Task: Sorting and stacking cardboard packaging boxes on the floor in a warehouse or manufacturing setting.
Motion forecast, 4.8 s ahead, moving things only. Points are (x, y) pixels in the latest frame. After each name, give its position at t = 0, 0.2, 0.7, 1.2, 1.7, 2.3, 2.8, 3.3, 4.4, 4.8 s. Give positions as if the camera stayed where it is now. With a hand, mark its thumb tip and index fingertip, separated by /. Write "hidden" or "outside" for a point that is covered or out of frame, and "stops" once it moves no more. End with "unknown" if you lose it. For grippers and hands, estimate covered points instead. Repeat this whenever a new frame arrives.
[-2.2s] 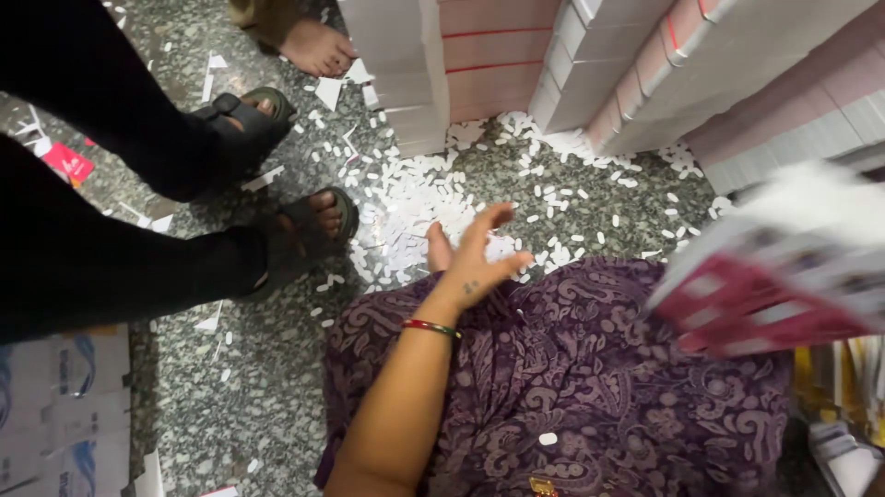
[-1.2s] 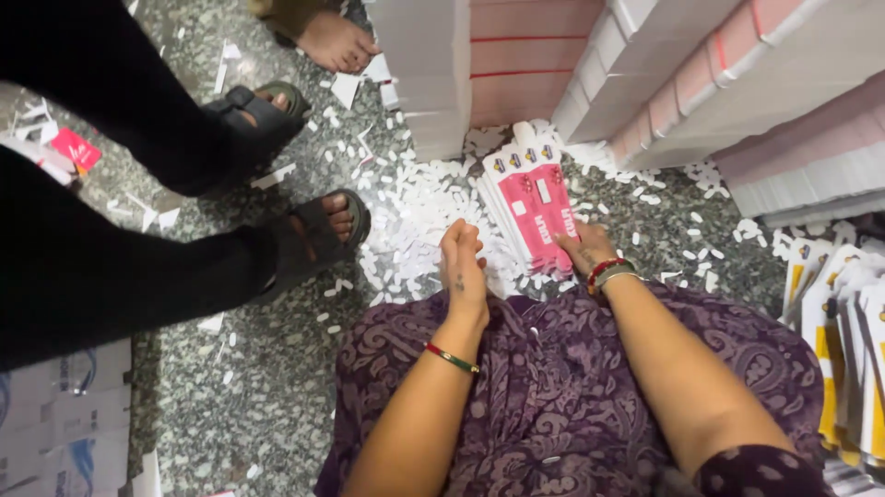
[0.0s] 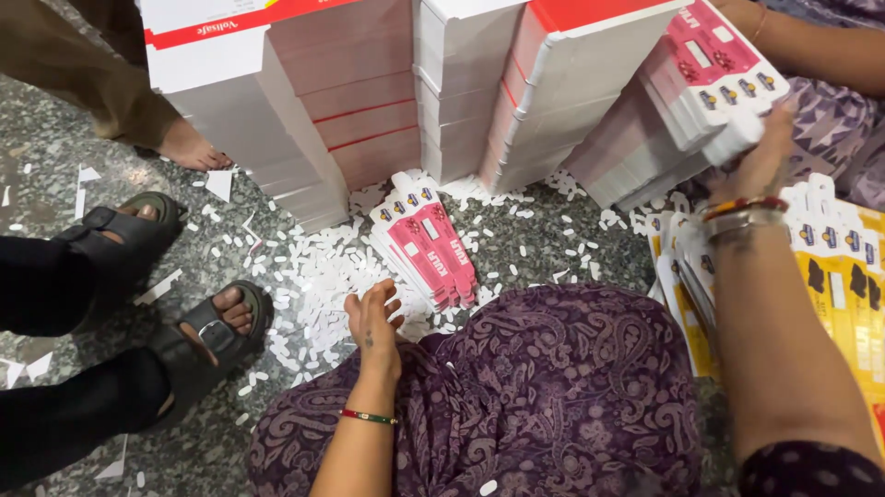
bundle of pink Kulfi carton blanks: (708, 66) (704, 64) (709, 90) (620, 285) (405, 321) (418, 219) (424, 223) stops
bundle of pink Kulfi carton blanks: hidden hidden hidden hidden hidden hidden (717, 79) (697, 95) (700, 93) (594, 247)
left hand: (376, 288)/(384, 283) (378, 288)/(386, 283) (383, 289)/(397, 285) (417, 285)/(413, 264) (369, 308)/(356, 287) (357, 290)/(374, 278) (367, 292)/(370, 286) (379, 288)/(393, 284) (382, 293)/(399, 284) (389, 291)/(405, 283)
right hand: (797, 102)/(757, 87) (742, 105)/(711, 114) (739, 132)/(700, 146) (676, 197)/(655, 177) (451, 312)/(452, 285) (449, 239)/(463, 235) (762, 127)/(758, 129) (774, 128)/(750, 126) (752, 163)/(746, 160) (657, 164)/(640, 157)

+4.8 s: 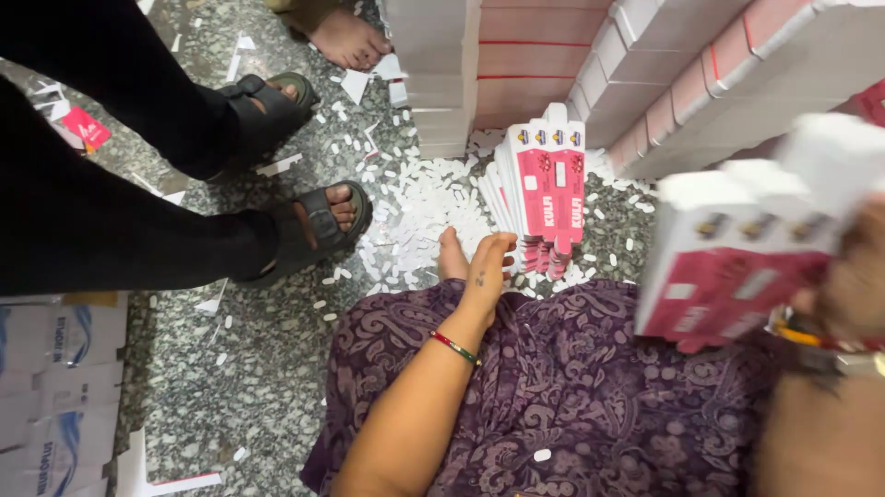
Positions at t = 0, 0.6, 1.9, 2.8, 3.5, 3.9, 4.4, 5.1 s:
bundle of pink Kulfi carton blanks: (747, 255) (545, 190) (525, 190) (535, 190) (535, 190) (535, 190) (535, 190) hidden
bundle of pink Kulfi carton blanks: hidden hidden outside (869, 141) (879, 160) outside (870, 250) (534, 165)
left hand: (502, 241)/(514, 240) (540, 250)/(523, 229) (480, 229)/(483, 219) (490, 223)/(483, 213) (496, 217)/(486, 209) (497, 212)/(484, 209) (501, 216)/(492, 210) (525, 211)/(487, 175)
right hand: (881, 185)/(852, 176) (562, 168)/(558, 160) (616, 176)/(605, 175) outside/(867, 207) (876, 206)/(804, 199) (884, 204)/(858, 197) outside/(877, 143) (555, 171)/(555, 150)

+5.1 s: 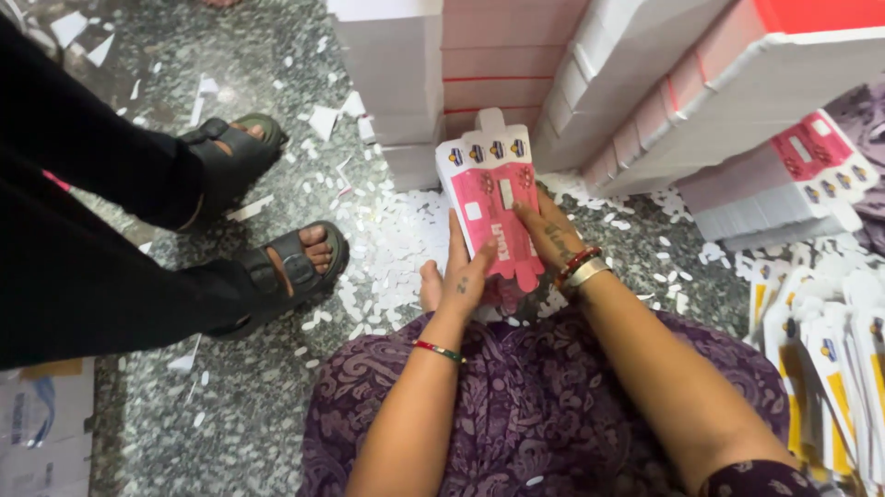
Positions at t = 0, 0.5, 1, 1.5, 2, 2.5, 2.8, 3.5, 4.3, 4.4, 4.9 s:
bundle of pink Kulfi carton blanks: (494, 204) (526, 198) stops
bundle of pink Kulfi carton blanks: (816, 159) (816, 159) (816, 159) (792, 177) (780, 183) (784, 187) (778, 190) (772, 190) (757, 201) (755, 200) (793, 247)
left hand: (493, 245)/(455, 211) (467, 233)/(451, 223) (459, 231)/(455, 224) (454, 232)/(452, 226) (448, 234)/(448, 225) (448, 235)/(449, 229) (441, 235)/(445, 231) (442, 240)/(446, 238) (448, 240)/(451, 236) (448, 239)/(450, 237) (452, 238)/(449, 228)
right hand: (517, 205)/(518, 182) (786, 220)/(776, 219) (845, 242)/(817, 219) (731, 234)/(758, 241) (723, 243)/(759, 245) (764, 235)/(741, 237) (778, 244)/(744, 235) (788, 248)/(767, 232) (743, 231)/(730, 227) (738, 231)/(724, 225) (803, 293)/(787, 263)

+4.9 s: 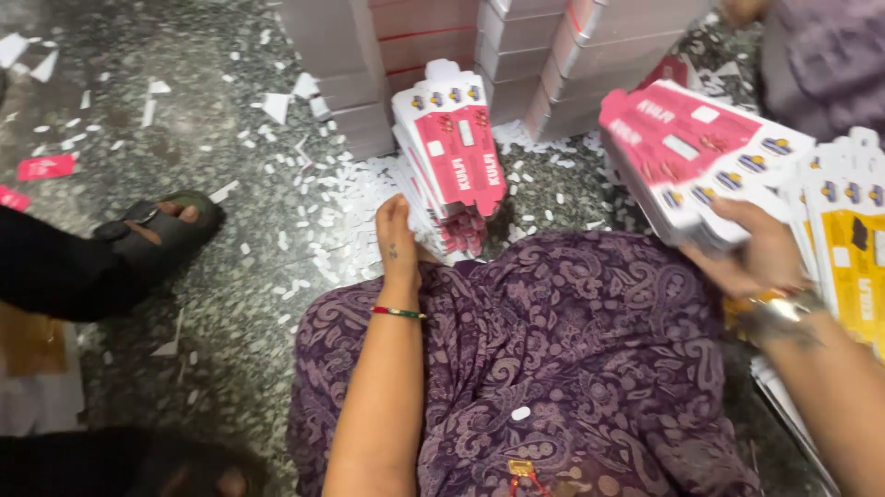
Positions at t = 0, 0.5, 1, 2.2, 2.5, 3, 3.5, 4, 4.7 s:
bundle of pink Kulfi carton blanks: (698, 159) (561, 339) (508, 239) (427, 157) stops
bundle of pink Kulfi carton blanks: (666, 73) (666, 73) (666, 73) (635, 133) (641, 135) (628, 142) (633, 151) (639, 167) (613, 183)
left hand: (402, 203)/(401, 196) (551, 362)/(533, 286) (485, 236)/(464, 190) (334, 191)/(339, 176) (331, 187)/(339, 177) (337, 191)/(346, 181) (341, 191)/(348, 181) stops
right hand: (720, 204)/(707, 181) (592, 334)/(553, 271) (527, 259)/(534, 206) (662, 182)/(662, 178) (627, 205)/(623, 196) (548, 207)/(554, 191) (680, 192)/(664, 193) (719, 179)/(688, 154) (624, 180)/(605, 177)

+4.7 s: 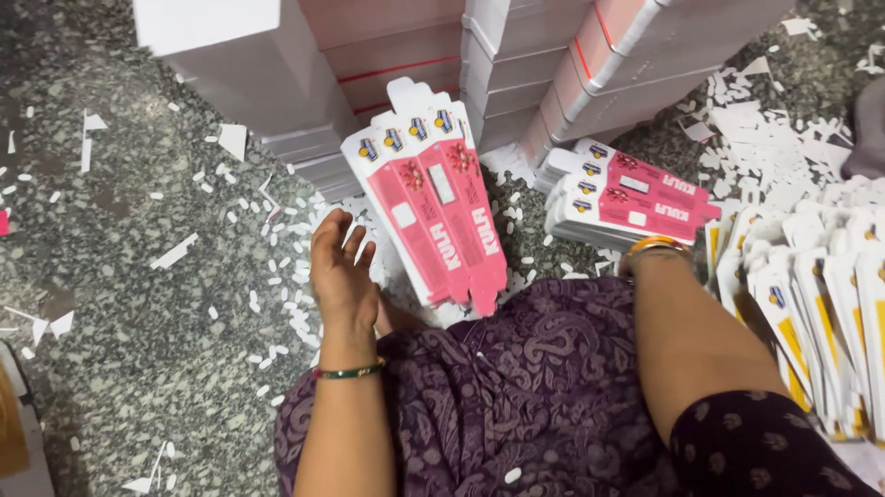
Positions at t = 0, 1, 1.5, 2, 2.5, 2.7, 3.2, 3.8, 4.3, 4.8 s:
bundle of pink Kulfi carton blanks: (632, 196) (611, 209) (605, 214) (568, 233) (510, 228) (529, 259) stops
bundle of yellow Kulfi carton blanks: (860, 315) (860, 315) (860, 315) (860, 315) (860, 315) (860, 315) (860, 315) (804, 327) (793, 348) (782, 333)
left hand: (326, 230)/(335, 216) (333, 241)/(339, 228) (336, 229)/(344, 217) (350, 221)/(357, 207) (337, 243)/(343, 229) (319, 249)/(325, 235) (347, 331)/(332, 328) (852, 388)/(767, 349) outside/(849, 372) outside/(739, 335)
right hand: (642, 188)/(620, 183) (630, 198)/(639, 206) (619, 207)/(623, 220) (585, 226)/(578, 245) (508, 221)/(503, 225) (558, 234)/(597, 197) outside outside (882, 394)/(863, 384) (844, 460)/(816, 402)

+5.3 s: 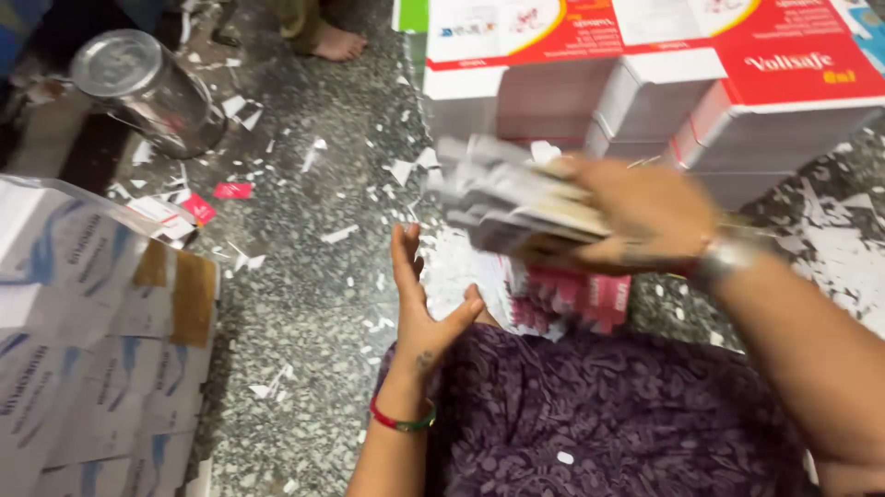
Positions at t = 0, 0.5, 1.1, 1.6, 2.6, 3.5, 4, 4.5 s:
bundle of yellow Kulfi carton blanks: (526, 207) (525, 219) (548, 232) (556, 227) (555, 222) (572, 180) (548, 217) (545, 220)
left hand: (479, 301)/(396, 227) (480, 252)/(454, 151) (480, 256)/(464, 162) (479, 253)/(463, 168) (503, 256)/(477, 157) (549, 226)/(497, 146) (571, 239)/(550, 149) (498, 275)/(464, 181)
right hand: (549, 262)/(557, 164) (581, 266)/(567, 159) (611, 288)/(631, 192) (603, 274)/(639, 173) (543, 263)/(540, 176) (562, 240)/(564, 213) (633, 253)/(673, 157) (583, 257)/(613, 157)

